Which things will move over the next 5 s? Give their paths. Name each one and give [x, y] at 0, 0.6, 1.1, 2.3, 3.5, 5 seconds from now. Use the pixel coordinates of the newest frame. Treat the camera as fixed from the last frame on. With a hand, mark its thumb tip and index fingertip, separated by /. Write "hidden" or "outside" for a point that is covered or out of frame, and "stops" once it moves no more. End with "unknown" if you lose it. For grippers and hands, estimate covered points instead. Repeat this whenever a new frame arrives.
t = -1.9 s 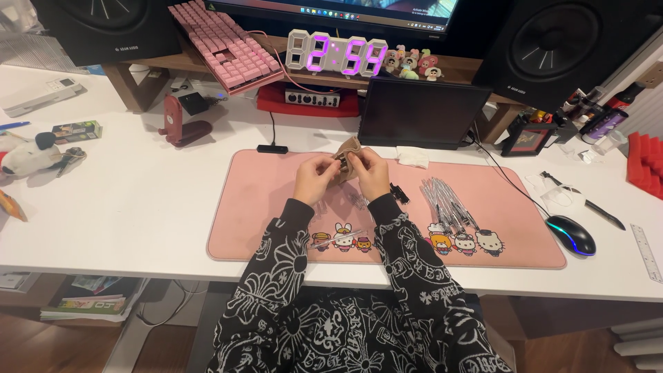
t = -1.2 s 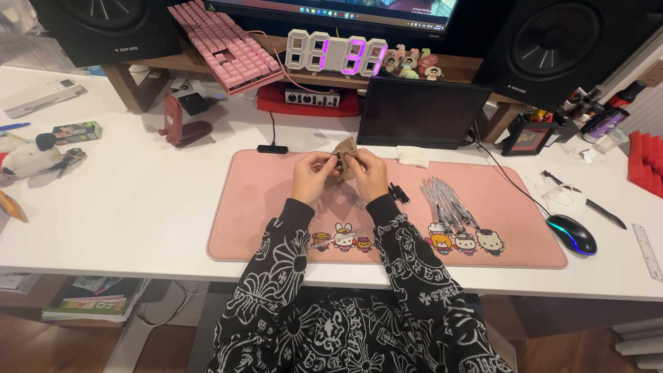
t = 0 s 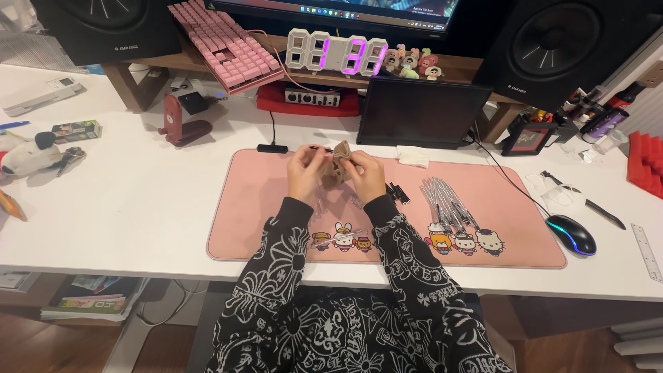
black pen mechanism piece: [324, 149] [339, 159] hidden [341, 160] [334, 149] [368, 142]
left hand: [323, 149]/[322, 146] [338, 159]/[337, 155] [343, 163]/[340, 159] [339, 160]/[339, 163] [324, 151]/[326, 156] [364, 239]/[359, 230]
right hand: [341, 157]/[340, 161] [352, 149]/[347, 151] [344, 156]/[343, 158] [347, 151]/[344, 153] [364, 149]/[365, 141] [374, 149]/[373, 143]

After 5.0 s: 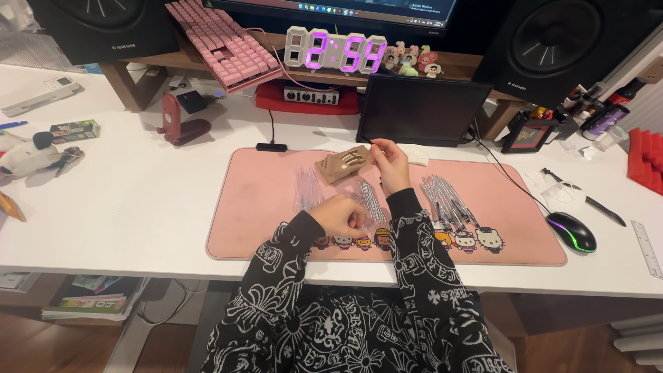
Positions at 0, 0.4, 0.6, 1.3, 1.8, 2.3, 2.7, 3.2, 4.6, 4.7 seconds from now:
black pen mechanism piece: [368, 140] [377, 142] [377, 144] [364, 157] [363, 159] [358, 163] [350, 164] stops
clear pen barrel with refill: [350, 232] [346, 202] [340, 193] [344, 196] [342, 195] [342, 195] [341, 193] stops
left hand: [364, 237]/[359, 228] [356, 183]/[359, 182] [348, 169]/[351, 166] [355, 175]/[357, 171] [355, 175]/[356, 172] [355, 176]/[356, 172] [353, 173]/[354, 169] [349, 168]/[350, 165] stops
right hand: [374, 147]/[373, 141] [380, 142]/[380, 135] [382, 141]/[381, 134] [370, 144]/[367, 141] [368, 146]/[368, 144] [360, 152]/[360, 147] [351, 157]/[353, 155] [348, 158]/[348, 155] [352, 158]/[352, 146] [352, 158]/[352, 147]

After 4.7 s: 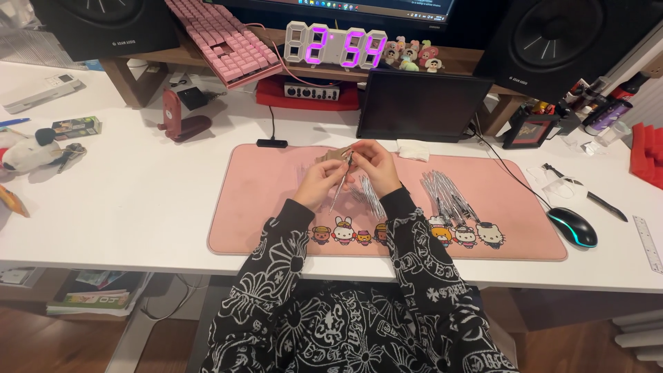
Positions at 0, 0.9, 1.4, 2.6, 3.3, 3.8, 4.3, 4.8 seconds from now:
black pen mechanism piece: [350, 159] [354, 148] [349, 149] [352, 153] [349, 154] [345, 162] [334, 177] [336, 158]
clear pen barrel with refill: [340, 186] [343, 182] [339, 182] [327, 151] [327, 151] [322, 153] [344, 166] [354, 151]
left hand: [348, 166]/[354, 164] [350, 169]/[355, 170] [350, 168]/[352, 165] [332, 152]/[331, 145] [328, 152]/[329, 145] [313, 143]/[318, 144] [339, 160]/[347, 163] [327, 150]/[342, 148]
right hand: [351, 155]/[351, 143] [355, 150]/[356, 136] [346, 158]/[352, 135] [357, 150]/[363, 145] [353, 156]/[359, 148] [355, 152]/[343, 154] [354, 152]/[350, 150] [376, 141]/[371, 140]

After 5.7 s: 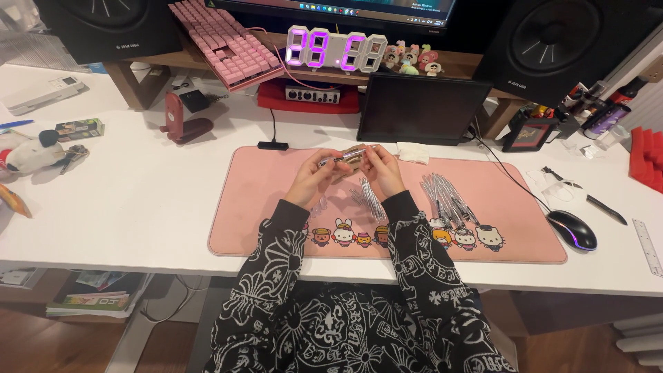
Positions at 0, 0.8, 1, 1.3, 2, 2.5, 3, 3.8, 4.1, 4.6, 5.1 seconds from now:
brown patterned cloth: [345, 162] [345, 162] [345, 162] [345, 162] [345, 162] [345, 162] [341, 160] [346, 153] [356, 149] stops
black pen mechanism piece: [327, 162] [370, 170] [398, 170] hidden hidden hidden hidden hidden hidden hidden hidden
clear pen barrel with refill: [345, 155] [384, 151] [419, 156] [460, 168] hidden hidden hidden hidden hidden hidden hidden
clear pen barrel: hidden hidden hidden hidden hidden hidden hidden [303, 147] [348, 143] [354, 145] [361, 145]
left hand: [333, 160]/[342, 153] [357, 188]/[363, 155] [354, 198]/[365, 169] [342, 194]/[351, 177] [276, 175]/[273, 173] [296, 183]/[287, 188] [296, 183]/[289, 184] [300, 152]/[297, 154] [343, 154]/[344, 152] [348, 160]/[347, 155] [353, 165]/[349, 163]
right hand: [368, 145]/[367, 153] [390, 144]/[384, 144] [422, 154]/[419, 159] [453, 174]/[460, 177] [431, 182]/[441, 183] [373, 152]/[379, 144] [364, 149]/[369, 143] [367, 139]/[369, 136] [360, 144]/[362, 141] [353, 150]/[349, 146] [361, 145]/[353, 145]

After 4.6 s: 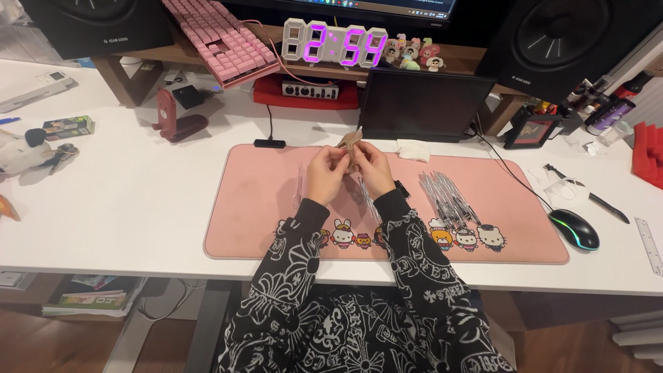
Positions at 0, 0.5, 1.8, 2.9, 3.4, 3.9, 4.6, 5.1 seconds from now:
right hand: [352, 147]/[348, 143] [361, 142]/[353, 142] [355, 146]/[349, 144] [364, 139]/[359, 135] [353, 144]/[347, 142] [373, 135]/[366, 134] [376, 137]/[371, 134] [378, 136]/[374, 133]

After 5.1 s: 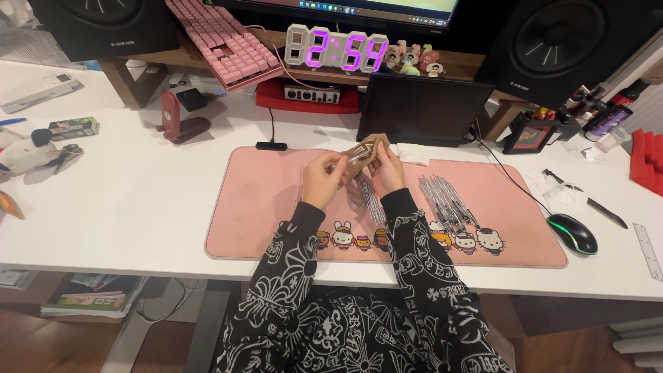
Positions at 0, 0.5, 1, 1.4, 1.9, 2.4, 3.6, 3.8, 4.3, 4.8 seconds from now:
clear pen barrel: [353, 155] [350, 154] [349, 155] [343, 150] [346, 153] [350, 156] [362, 148] [363, 142] [348, 154] [335, 151]
left hand: [345, 159]/[348, 159] [348, 159]/[346, 151] [339, 154]/[340, 160] [337, 151]/[337, 144] [335, 150]/[338, 157] [349, 159]/[348, 151] [355, 164]/[355, 162] [353, 164]/[350, 158] [339, 154]/[343, 157] [342, 149]/[340, 146]
right hand: [380, 141]/[375, 138] [378, 141]/[374, 137] [375, 140]/[371, 136] [371, 140]/[367, 137] [371, 140]/[367, 137] [376, 139]/[371, 138] [365, 144]/[360, 140] [353, 147]/[347, 148] [374, 143]/[368, 143] [366, 144]/[363, 142]

